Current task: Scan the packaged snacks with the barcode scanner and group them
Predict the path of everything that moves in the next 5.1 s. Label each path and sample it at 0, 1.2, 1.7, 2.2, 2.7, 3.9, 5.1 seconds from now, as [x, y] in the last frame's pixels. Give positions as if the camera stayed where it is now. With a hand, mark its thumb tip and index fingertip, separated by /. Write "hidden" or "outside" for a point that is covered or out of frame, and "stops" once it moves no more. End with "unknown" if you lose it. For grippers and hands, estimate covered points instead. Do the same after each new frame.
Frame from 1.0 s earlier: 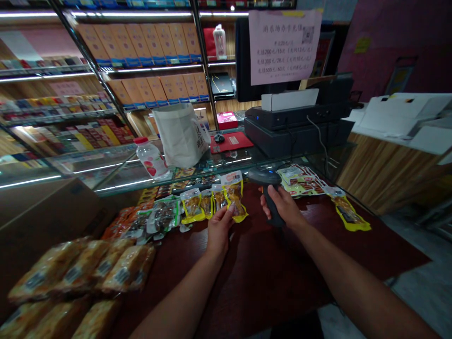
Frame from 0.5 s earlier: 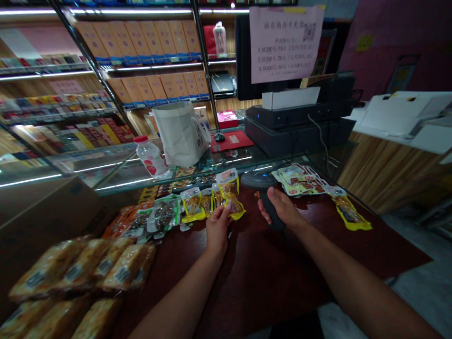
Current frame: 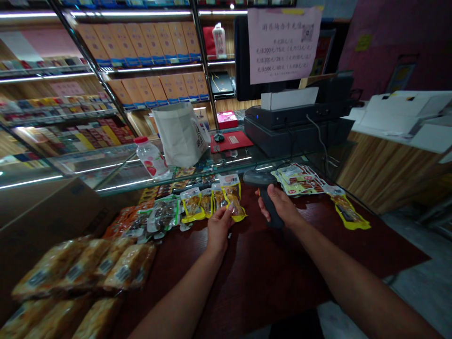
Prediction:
dark gray barcode scanner: [264, 190] [271, 184] [294, 184] [371, 224] [310, 250] [293, 245] [339, 228]
small yellow snack packet: [347, 209] [347, 209] [347, 209] [309, 211] [238, 230] [205, 204] [206, 199]
left hand: [235, 206]/[235, 208] [251, 211]/[252, 207] unknown
right hand: [269, 185]/[257, 194] [279, 178]/[262, 188] [317, 181]/[275, 190] [403, 223]/[339, 225] [324, 251]/[294, 249] [300, 243]/[276, 245] [353, 224]/[322, 224]

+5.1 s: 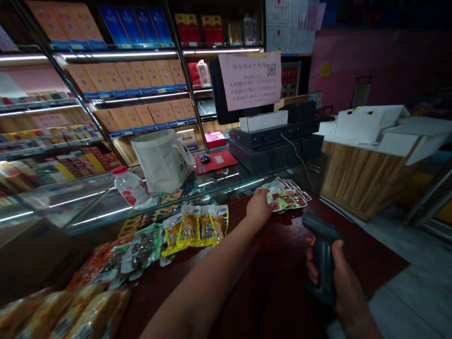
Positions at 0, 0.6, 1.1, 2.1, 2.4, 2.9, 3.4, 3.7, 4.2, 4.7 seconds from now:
dark gray barcode scanner: [322, 245] [324, 246] [326, 248] [312, 250] [315, 249] [315, 246] [307, 253] [306, 258] [299, 238] [290, 228]
green and white snack pouch: [278, 198] [262, 217] [262, 245] [271, 281] [268, 276] [271, 273] [262, 261] [261, 265] [275, 288] [280, 306]
left hand: [275, 204]/[270, 192] [249, 226]/[252, 227] [248, 256]/[246, 253] [242, 263]/[240, 251] [246, 274]/[249, 264] [247, 282]/[253, 271] [235, 264]/[235, 252] [232, 259]/[235, 246] [249, 304]/[247, 291] [258, 334]/[260, 314]
right hand: [333, 240]/[307, 242] [337, 239]/[309, 241] [340, 242]/[311, 243] [285, 270]/[293, 255] [286, 267]/[296, 255] [288, 265]/[298, 250] [281, 269]/[294, 270] [279, 274]/[293, 273] [286, 269]/[289, 248] [280, 262]/[279, 238]

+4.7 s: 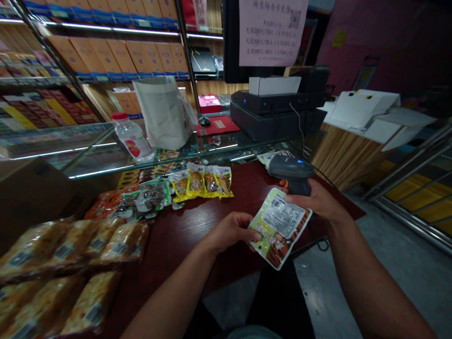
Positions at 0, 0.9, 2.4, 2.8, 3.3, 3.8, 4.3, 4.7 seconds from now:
dark gray barcode scanner: [295, 176] [281, 216] [286, 232] [306, 210] [316, 202] [317, 202] [318, 205] [315, 210]
green and white snack pouch: [280, 227] [251, 192] [166, 235] [171, 231] stops
green and white snack pouch: hidden hidden hidden hidden [270, 164] [269, 163] [275, 196] [272, 211]
left hand: [265, 240]/[263, 234] [248, 208]/[244, 211] [157, 257]/[161, 251] [203, 250]/[200, 250] [277, 172]/[268, 169] [278, 170]/[270, 172] [283, 210]/[266, 211] [272, 223]/[268, 217]
right hand: [284, 199]/[283, 185] [279, 221]/[268, 219] [284, 236]/[273, 237] [310, 207]/[294, 209] [322, 196]/[304, 200] [324, 197]/[305, 199] [304, 204]/[300, 203] [294, 219]/[296, 209]

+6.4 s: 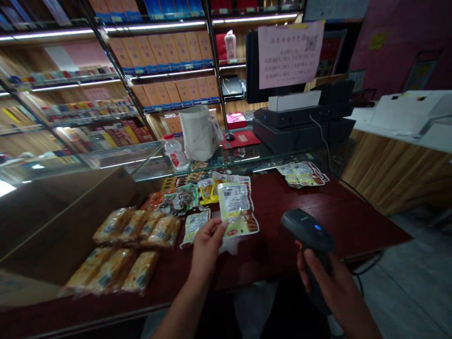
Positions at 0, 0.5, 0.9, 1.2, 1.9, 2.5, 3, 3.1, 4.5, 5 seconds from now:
dark gray barcode scanner: [311, 242] [305, 239] [321, 227] [338, 207] [339, 205] [342, 208] [318, 211] [313, 211] [301, 247] [300, 246]
green and white snack pouch: [237, 208] [196, 226] [211, 220] stops
green and white snack pouch: hidden hidden hidden hidden [294, 170] [297, 180] [283, 212] [278, 212] [246, 206] [193, 228]
left hand: [229, 222]/[230, 221] [185, 231]/[183, 227] [184, 224]/[183, 220] [260, 211]/[263, 208] [302, 178]/[296, 179] [294, 187]/[285, 191] [274, 221]/[274, 221] [270, 221]/[269, 221] [235, 226]/[238, 222] [183, 237]/[183, 235]
right hand: [305, 249]/[298, 253] [299, 244]/[292, 247] [316, 226]/[308, 228] [336, 202]/[324, 208] [340, 201]/[325, 206] [337, 203]/[326, 207] [297, 219]/[301, 218] [296, 218]/[299, 221] [288, 251]/[283, 247] [289, 252]/[286, 253]

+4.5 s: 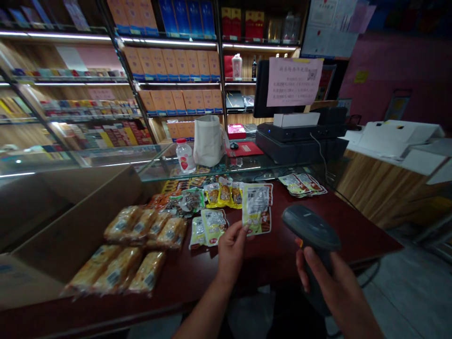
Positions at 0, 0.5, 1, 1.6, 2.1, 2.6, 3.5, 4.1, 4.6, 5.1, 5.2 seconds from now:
dark gray barcode scanner: [314, 242] [312, 242] [328, 225] [329, 217] [326, 214] [314, 214] [298, 179] [282, 207] [284, 211] [302, 212] [303, 211]
green and white snack pouch: [257, 208] [203, 229] [204, 230] [204, 230] [204, 230] [204, 230] [204, 230] [204, 230] [204, 230] hidden hidden
green and white snack pouch: hidden hidden hidden [290, 181] [289, 186] [276, 202] [256, 199] [259, 201] [260, 200] [206, 220] [202, 230]
left hand: [249, 225]/[249, 222] [193, 237]/[193, 234] [202, 225]/[200, 220] [292, 188]/[288, 188] [285, 190]/[283, 191] [278, 218]/[271, 210] [247, 209]/[250, 212] [250, 213]/[254, 214] [250, 213]/[254, 215] [201, 221]/[197, 225] [196, 231]/[191, 236]
right hand: [304, 244]/[295, 245] [304, 246]/[297, 251] [318, 226]/[311, 232] [324, 214]/[315, 219] [320, 211]/[313, 220] [301, 216]/[303, 222] [290, 189]/[290, 194] [276, 213]/[278, 220] [278, 217]/[278, 223] [295, 218]/[293, 222] [295, 216]/[294, 221]

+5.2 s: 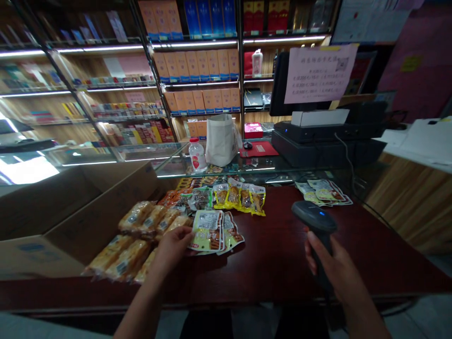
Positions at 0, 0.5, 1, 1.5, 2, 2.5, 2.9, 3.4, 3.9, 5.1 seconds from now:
dark gray barcode scanner: [317, 227] [333, 222] [363, 197] [365, 198] [363, 197] [365, 197] [354, 199] [327, 217] [291, 232] [311, 243]
green and white snack pouch: hidden hidden hidden [320, 184] [321, 185] [322, 181] [321, 204] [283, 221] [258, 209] [219, 210]
left hand: [200, 232]/[195, 235] [201, 219]/[196, 215] [305, 208]/[307, 201] [315, 187]/[309, 186] [317, 186]/[309, 185] [315, 181]/[314, 181] [313, 210]/[306, 213] [273, 231]/[270, 230] [252, 221]/[250, 226] [216, 223]/[210, 226]
right hand: [306, 232]/[305, 236] [324, 222]/[321, 231] [354, 198]/[349, 202] [356, 200]/[353, 201] [354, 199]/[351, 201] [355, 199]/[353, 204] [341, 205]/[341, 207] [303, 227]/[307, 220] [279, 246]/[284, 257] [299, 257]/[302, 274]

